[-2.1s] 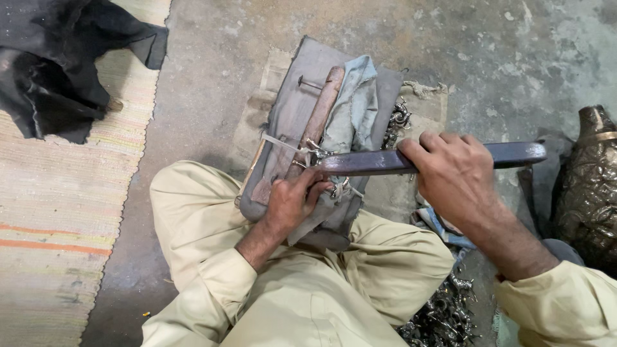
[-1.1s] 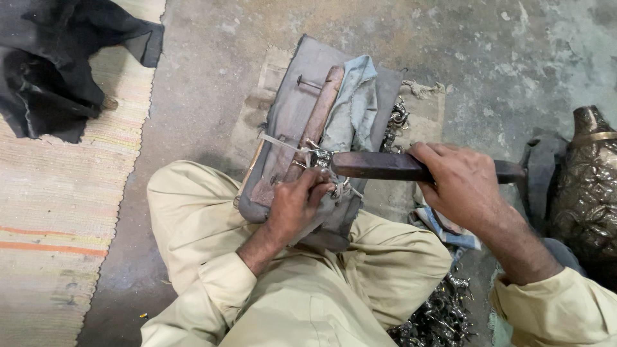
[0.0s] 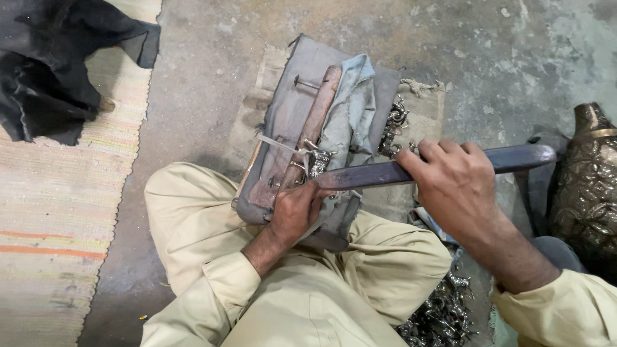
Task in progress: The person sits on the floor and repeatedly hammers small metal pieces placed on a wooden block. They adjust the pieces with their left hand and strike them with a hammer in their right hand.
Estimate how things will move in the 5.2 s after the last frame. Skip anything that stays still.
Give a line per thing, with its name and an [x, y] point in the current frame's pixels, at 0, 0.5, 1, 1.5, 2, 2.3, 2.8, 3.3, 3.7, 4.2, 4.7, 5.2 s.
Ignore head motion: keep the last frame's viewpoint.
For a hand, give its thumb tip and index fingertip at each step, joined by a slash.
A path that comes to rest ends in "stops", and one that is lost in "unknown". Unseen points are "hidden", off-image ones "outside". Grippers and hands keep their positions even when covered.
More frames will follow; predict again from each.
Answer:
dark wooden striking bar: [434, 168] [407, 160] [414, 172] hidden hidden hidden hidden hidden hidden hidden hidden hidden
small brown chisel: [316, 188] [321, 183] [295, 178] [231, 151] [217, 121] [207, 103] [269, 181] [267, 171] [273, 229] [244, 145] [264, 140] [280, 111]
shiny metal deer figurine: [320, 164] [320, 164] [320, 164] [320, 164] [317, 173] [313, 181] [312, 188] stops
grey tie-down strap: [281, 146] [281, 146] [281, 146] [281, 146] [273, 156] [257, 130] [292, 170] [299, 178] [307, 225] [297, 165] [306, 166] [323, 145]
left hand: [324, 190]/[321, 181] [328, 189]/[319, 185] [307, 182]/[299, 174] [235, 155]/[239, 151] [271, 147]/[275, 138] [225, 91]/[229, 89] [279, 187]/[278, 168] [270, 174]/[276, 161] [273, 241]/[271, 237] [253, 151]/[247, 154] [271, 150]/[262, 143] [284, 123]/[282, 108]
right hand: [422, 169]/[406, 157] [413, 165]/[408, 143] [413, 185]/[414, 164] [361, 250]/[359, 242] [321, 210]/[327, 197] [324, 214]/[329, 204] [337, 200]/[333, 206] [337, 197]/[329, 196] [338, 192]/[330, 194] [340, 174]/[336, 175] [344, 182]/[344, 182] [365, 168]/[368, 166]

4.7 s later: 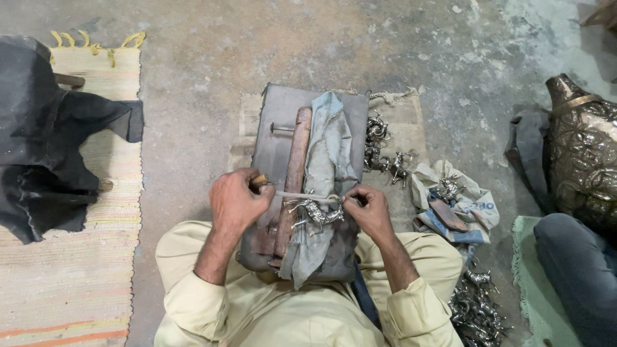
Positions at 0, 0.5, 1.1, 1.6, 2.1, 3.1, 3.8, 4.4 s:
small brown chisel: [258, 180] [268, 150] [285, 229] [280, 237] [273, 239] [270, 241] [233, 203] hidden
shiny metal deer figurine: [318, 213] [318, 213] [293, 217] [301, 218] [301, 224] [302, 219] stops
grey tie-down strap: [304, 196] [314, 173] [303, 169] [303, 169] [303, 169] [319, 241] [282, 223] [288, 230]
left hand: [267, 188]/[257, 182] [274, 161]/[268, 147] [303, 236]/[299, 228] [279, 246]/[288, 243] [286, 254]/[284, 238] [288, 254]/[286, 233] [247, 208]/[249, 201] [278, 203]/[289, 198]
right hand: [345, 200]/[345, 200] [361, 183]/[364, 180] [302, 247]/[311, 228] [320, 244]/[333, 205] [326, 230]/[323, 221] [361, 236]/[361, 220] [316, 244]/[322, 214] [319, 244]/[324, 219]

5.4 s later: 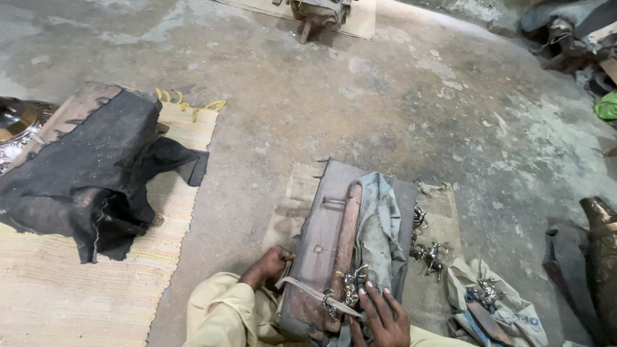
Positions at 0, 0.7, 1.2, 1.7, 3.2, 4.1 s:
small brown chisel: [285, 270] hidden hidden [268, 247] [326, 253] [338, 256]
grey tie-down strap: [316, 294] [318, 290] [324, 286] [354, 314] stops
left hand: [298, 260]/[302, 262] [314, 257]/[315, 251] [321, 248]/[319, 242] [276, 249]/[277, 238] [334, 267]/[320, 253] [342, 270]/[330, 252]
right hand: [354, 318]/[364, 292] [355, 313]/[363, 288] [353, 316]/[363, 291] [342, 329]/[354, 298] [391, 259]/[397, 250] [404, 243]/[399, 221]

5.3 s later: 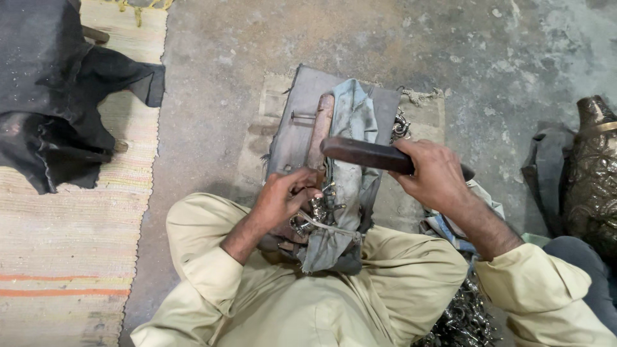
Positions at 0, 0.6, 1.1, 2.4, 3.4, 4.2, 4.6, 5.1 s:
dark wooden striking bar: [397, 159] [414, 171] [418, 174] [389, 190] [400, 179] [417, 183] [412, 189] [408, 170]
small brown chisel: [319, 179] [327, 185] [328, 183] [335, 186] [330, 183] [331, 178] [311, 177] [322, 183]
left hand: [317, 195]/[316, 175] [312, 197]/[326, 178] [319, 193]/[329, 174] [329, 197]/[332, 182] [314, 194]/[329, 177] [324, 191]/[329, 172] [312, 188]/[307, 170] [320, 193]/[319, 180]
right hand: [394, 171]/[397, 155] [420, 179]/[409, 157] [417, 177]/[412, 159] [387, 206]/[399, 193] [405, 189]/[414, 173] [415, 185]/[419, 168] [408, 199]/[405, 176] [408, 174]/[403, 157]

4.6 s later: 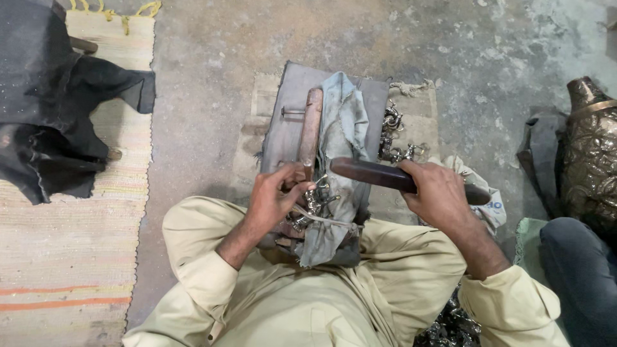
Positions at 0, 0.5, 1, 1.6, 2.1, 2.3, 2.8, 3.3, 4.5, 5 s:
dark wooden striking bar: [409, 180] [403, 161] [401, 145] [405, 153] [404, 145] [414, 142] [390, 165] [409, 169] [421, 193] [417, 193]
small brown chisel: [308, 174] [319, 180] [325, 180] [326, 181] [325, 176] [321, 177] [319, 174] [333, 188] [340, 193] [340, 196]
left hand: [309, 186]/[303, 168] [317, 190]/[316, 177] [324, 190]/[320, 175] [324, 193]/[323, 175] [320, 189]/[320, 172] [323, 187]/[316, 172] [321, 192]/[317, 174] [323, 201]/[332, 182] [325, 203]/[341, 186] [326, 202]/[344, 186]
right hand: [405, 191]/[401, 169] [403, 165]/[397, 149] [412, 161]/[404, 143] [413, 166]/[408, 146] [413, 158]/[405, 138] [411, 150]/[404, 129] [395, 185]/[404, 172] [409, 187]/[413, 172] [420, 199]/[419, 177] [423, 207]/[429, 184]

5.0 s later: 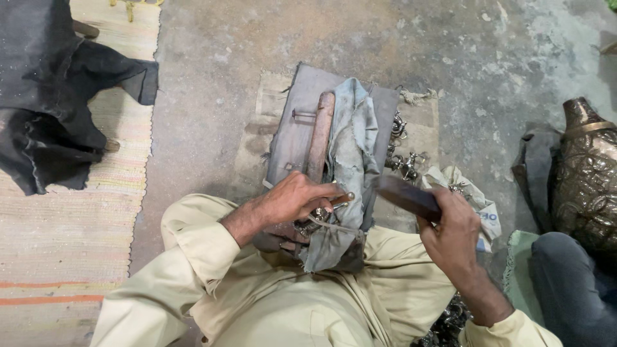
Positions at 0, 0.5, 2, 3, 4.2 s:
dark wooden striking bar: [416, 200] [418, 208] [398, 189] [404, 195] [404, 196]
small brown chisel: [340, 200] [341, 194] [325, 190] [330, 193] [330, 191]
left hand: [326, 205]/[345, 190] [333, 205]/[344, 188] [323, 202]/[320, 188] [324, 205]/[324, 189] [321, 205]/[329, 186]
right hand: [421, 215]/[428, 193] [415, 211]/[421, 190] [395, 194]/[397, 174] [399, 202]/[401, 184] [379, 213]/[391, 210]

